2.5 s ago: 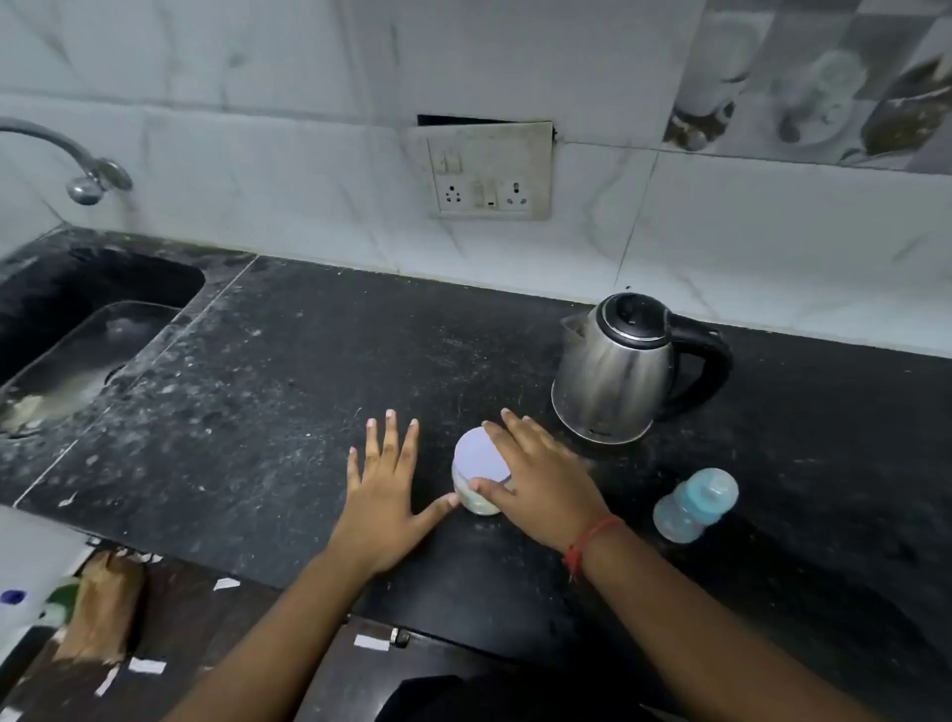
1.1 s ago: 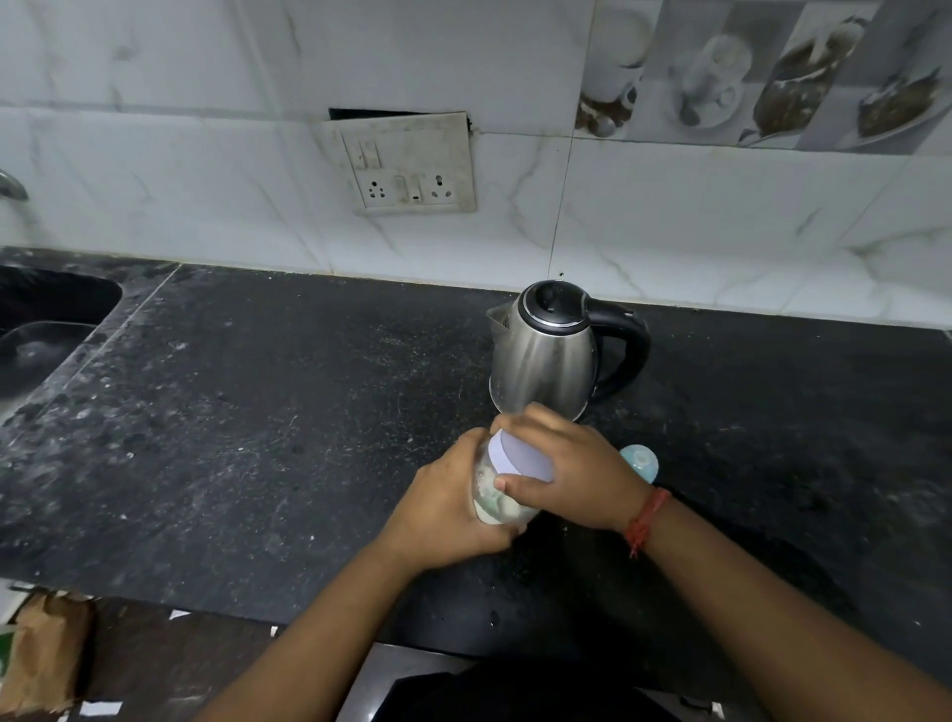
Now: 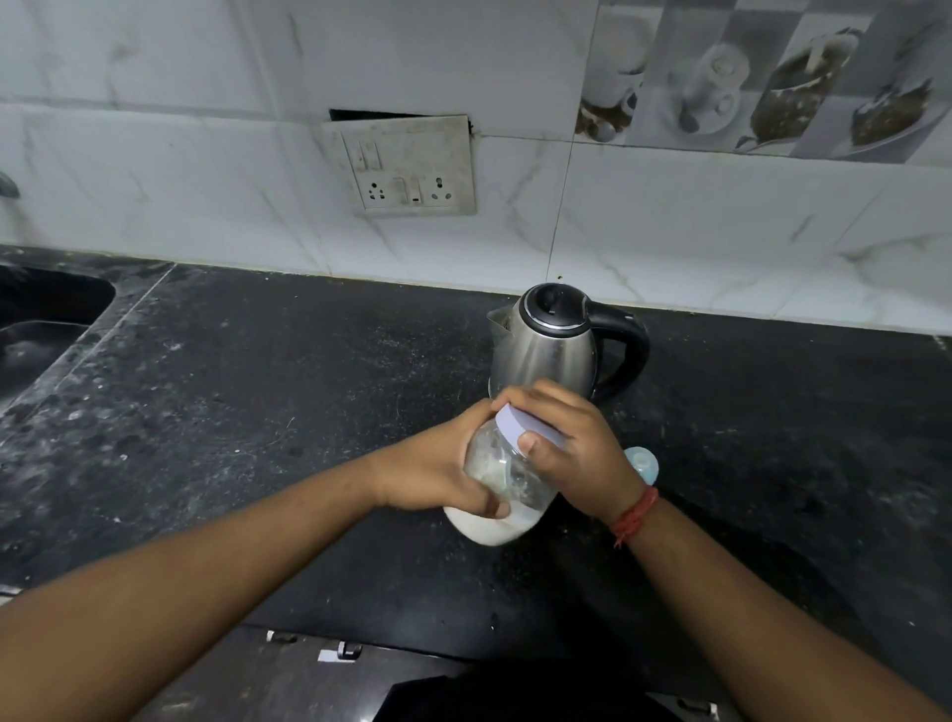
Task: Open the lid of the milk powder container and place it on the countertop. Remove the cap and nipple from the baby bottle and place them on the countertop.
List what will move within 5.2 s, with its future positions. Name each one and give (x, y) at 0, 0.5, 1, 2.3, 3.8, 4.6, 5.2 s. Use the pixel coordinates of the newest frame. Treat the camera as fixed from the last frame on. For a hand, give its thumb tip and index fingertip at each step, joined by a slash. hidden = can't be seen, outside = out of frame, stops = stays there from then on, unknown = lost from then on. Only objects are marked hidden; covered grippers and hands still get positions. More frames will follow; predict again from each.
clear milk powder jar: (500, 488) (512, 501) (502, 468) (496, 480) (416, 470) stops
lavender jar lid: (530, 429) (524, 439) (515, 416) (536, 395) (515, 481) stops
clear baby bottle: (612, 497) (612, 497) (612, 497) (612, 497) (612, 497) (573, 490) (548, 485)
clear bottle cap: (641, 464) (641, 464) (641, 464) (641, 464) (641, 464) (634, 459) (690, 502)
bottle nipple with blue ring: (627, 486) (627, 486) (627, 486) (627, 486) hidden (601, 473) (573, 456)
mint green measuring scoop: hidden hidden (515, 471) (497, 487) (416, 460) stops
left hand: (504, 509)/(523, 418) (531, 522)/(517, 442) (522, 499)/(501, 413) (514, 522)/(491, 431) (535, 478)/(504, 392) (591, 503)/(586, 463) (578, 504)/(567, 452)
right hand: (515, 423)/(494, 405) (499, 444)/(496, 424) (502, 426)/(478, 387) (519, 417)/(509, 361) (604, 461)/(631, 430) (600, 448)/(609, 450) (675, 515)/(690, 478)

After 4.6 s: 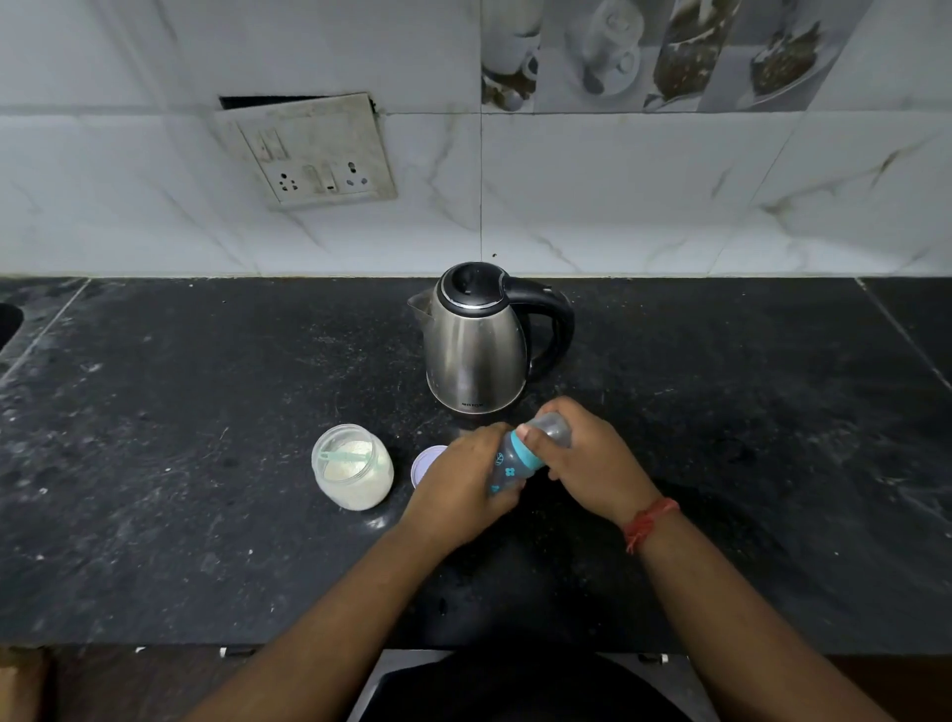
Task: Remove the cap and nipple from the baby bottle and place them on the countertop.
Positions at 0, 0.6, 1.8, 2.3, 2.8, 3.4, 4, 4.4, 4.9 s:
clear baby bottle: (506, 467) (480, 466) (521, 472) (504, 452) (507, 454) (502, 440) (515, 460) stops
clear bottle cap: (550, 432) (625, 465) (639, 462) stops
bottle nipple with blue ring: (527, 448) (498, 435) (536, 403) (515, 392) (520, 396) (570, 436) (567, 468) stops
left hand: (522, 479)/(515, 440) (509, 482)/(492, 432) (552, 486)/(555, 474) (535, 466)/(527, 432) (534, 471)/(529, 436) (526, 463)/(508, 418) (527, 492)/(515, 435) (466, 467)/(431, 390) (349, 494)/(289, 414)
right hand: (522, 424)/(533, 425) (615, 479)/(629, 441) (512, 399)/(477, 396) (523, 403)/(519, 350) (524, 407)/(524, 357) (559, 452)/(571, 421) (568, 488)/(574, 446) (549, 446)/(562, 405) (392, 436)/(392, 398)

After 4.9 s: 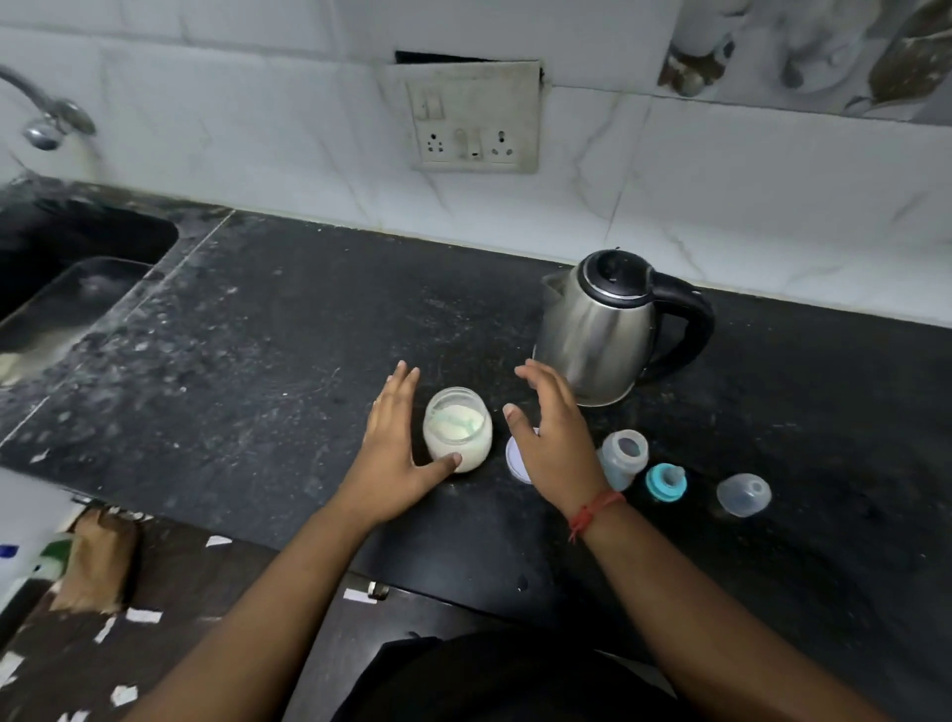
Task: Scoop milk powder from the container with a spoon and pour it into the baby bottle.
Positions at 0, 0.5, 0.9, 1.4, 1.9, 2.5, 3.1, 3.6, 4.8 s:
clear milk powder jar: (457, 430) (460, 429) (483, 434) (523, 448) (527, 454) (533, 454) (536, 448) (533, 444) (532, 433)
mint green measuring scoop: (457, 423) (457, 423) (486, 428) hidden hidden (546, 439) (548, 438) (542, 435) (547, 414)
left hand: (461, 455)/(415, 367) (470, 465)/(448, 393) (505, 472)/(483, 406) (557, 488)/(535, 404) (554, 497)/(536, 410) (549, 497)/(528, 413) (553, 491)/(533, 406) (561, 481)/(526, 403) (549, 471)/(519, 396)
right hand: (510, 409)/(516, 372) (502, 426)/(483, 412) (520, 427)/(502, 419) (516, 445)/(504, 421) (530, 464)/(519, 447) (546, 442)/(547, 435) (549, 429)/(548, 426) (549, 437)/(551, 433) (565, 406)/(572, 409)

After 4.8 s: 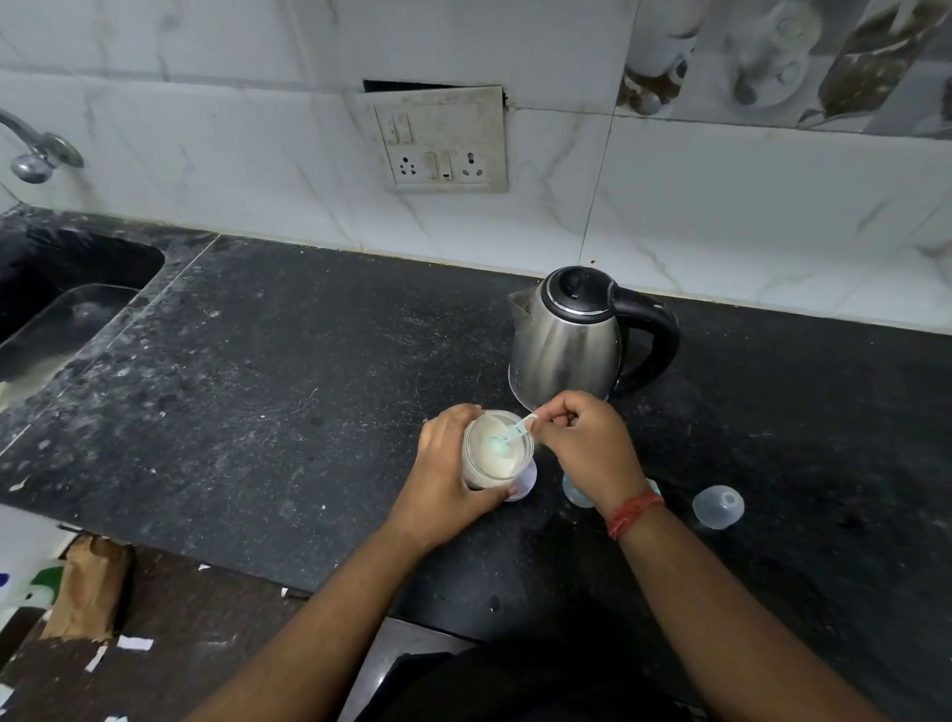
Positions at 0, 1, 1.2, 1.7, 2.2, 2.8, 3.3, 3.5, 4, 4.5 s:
clear milk powder jar: (497, 451) (489, 444) (491, 449) (487, 454) (482, 458) (473, 452) (429, 429) (422, 430) (430, 439) (430, 439)
mint green measuring scoop: (513, 432) (512, 432) (514, 430) (504, 433) (491, 461) (499, 432) (473, 405) (471, 400) (517, 394) (657, 425)
left hand: (516, 489)/(485, 414) (508, 483)/(476, 405) (508, 488)/(476, 409) (510, 490)/(475, 418) (514, 495)/(473, 416) (497, 489)/(460, 413) (454, 461)/(415, 405) (447, 459)/(412, 408) (484, 454)/(439, 384) (602, 509)/(576, 423)
right hand: (531, 423)/(536, 426) (526, 420)/(529, 425) (528, 419)/(533, 424) (520, 419)/(523, 417) (487, 460)/(496, 460) (520, 420)/(520, 422) (503, 400)/(508, 401) (499, 398)/(507, 396) (545, 397)/(551, 396) (689, 437)/(697, 436)

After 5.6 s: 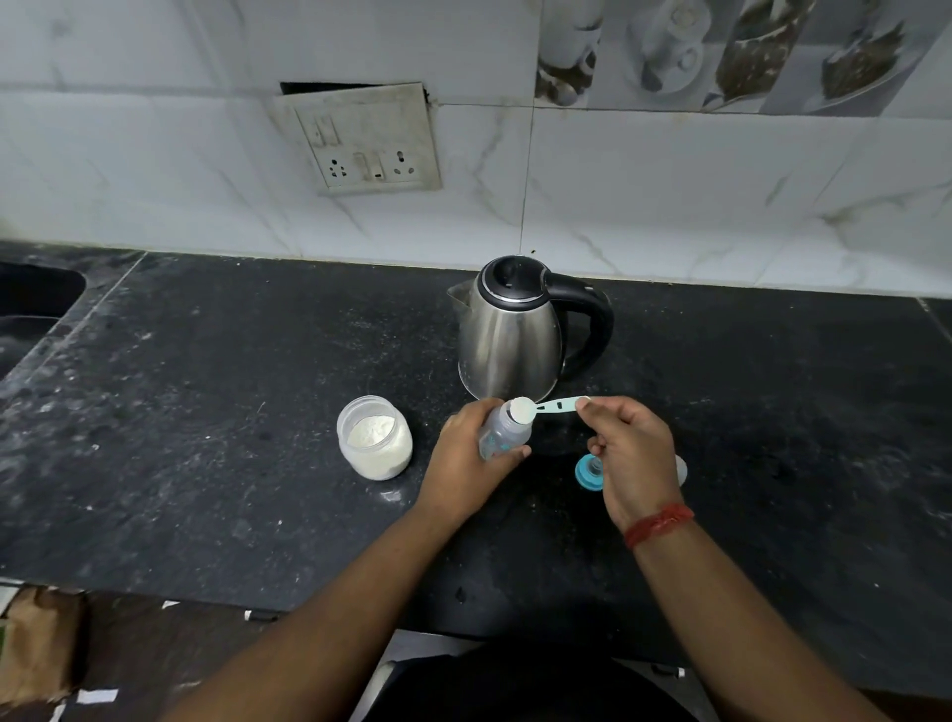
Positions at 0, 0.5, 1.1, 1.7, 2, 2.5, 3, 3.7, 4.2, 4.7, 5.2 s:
clear baby bottle: (506, 430) (502, 430) (505, 430) (513, 426) (514, 423) (515, 417) (531, 435) (536, 456) stops
mint green measuring scoop: (547, 406) (535, 409) (531, 410) (546, 404) (547, 400) (545, 393) (612, 373) (617, 400) (401, 384) (366, 429) (373, 427)
left hand: (529, 450)/(508, 405) (524, 448)/(504, 402) (531, 446)/(506, 401) (535, 447)/(517, 401) (536, 445)/(519, 398) (540, 438)/(521, 391) (549, 455)/(532, 416) (538, 452)/(506, 385) (370, 446)/(323, 383) (341, 454)/(289, 395) (458, 421)/(411, 339)
right hand: (580, 401)/(578, 403) (553, 400)/(554, 404) (546, 408)/(552, 413) (566, 398)/(573, 398) (567, 393)/(575, 398) (563, 386)/(570, 387) (650, 376)/(655, 375) (655, 404)/(658, 401) (431, 371)/(433, 375) (374, 412)/(379, 407) (500, 353)/(507, 355)

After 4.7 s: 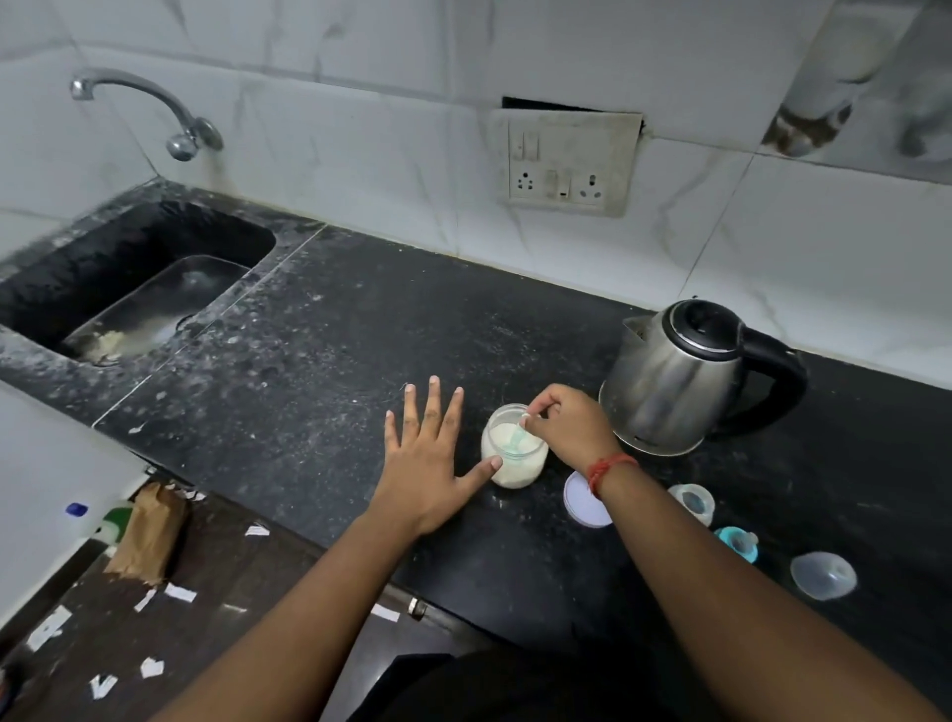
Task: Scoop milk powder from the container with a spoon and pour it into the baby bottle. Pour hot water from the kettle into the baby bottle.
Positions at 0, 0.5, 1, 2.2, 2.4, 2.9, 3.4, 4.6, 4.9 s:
clear baby bottle: (689, 506) (689, 506) (689, 506) (646, 422) (637, 408) (644, 414) (640, 447) (643, 478) (647, 477)
steel electric kettle: (680, 378) (680, 378) (680, 378) (751, 373) (791, 389) (842, 461) (833, 524) (860, 568) (875, 571)
left hand: (497, 456)/(454, 385) (635, 458)/(596, 363) (697, 548)/(676, 472) (662, 442)/(654, 402) (655, 428)/(639, 385) (654, 439)/(647, 396) (646, 476)/(640, 426) (649, 506)/(640, 454) (651, 504)/(646, 453)
right hand: (524, 422)/(532, 419) (679, 399)/(686, 403) (776, 409)/(808, 379) (844, 411)/(859, 373) (900, 424)/(921, 385) outside (951, 506)/outside outside outside

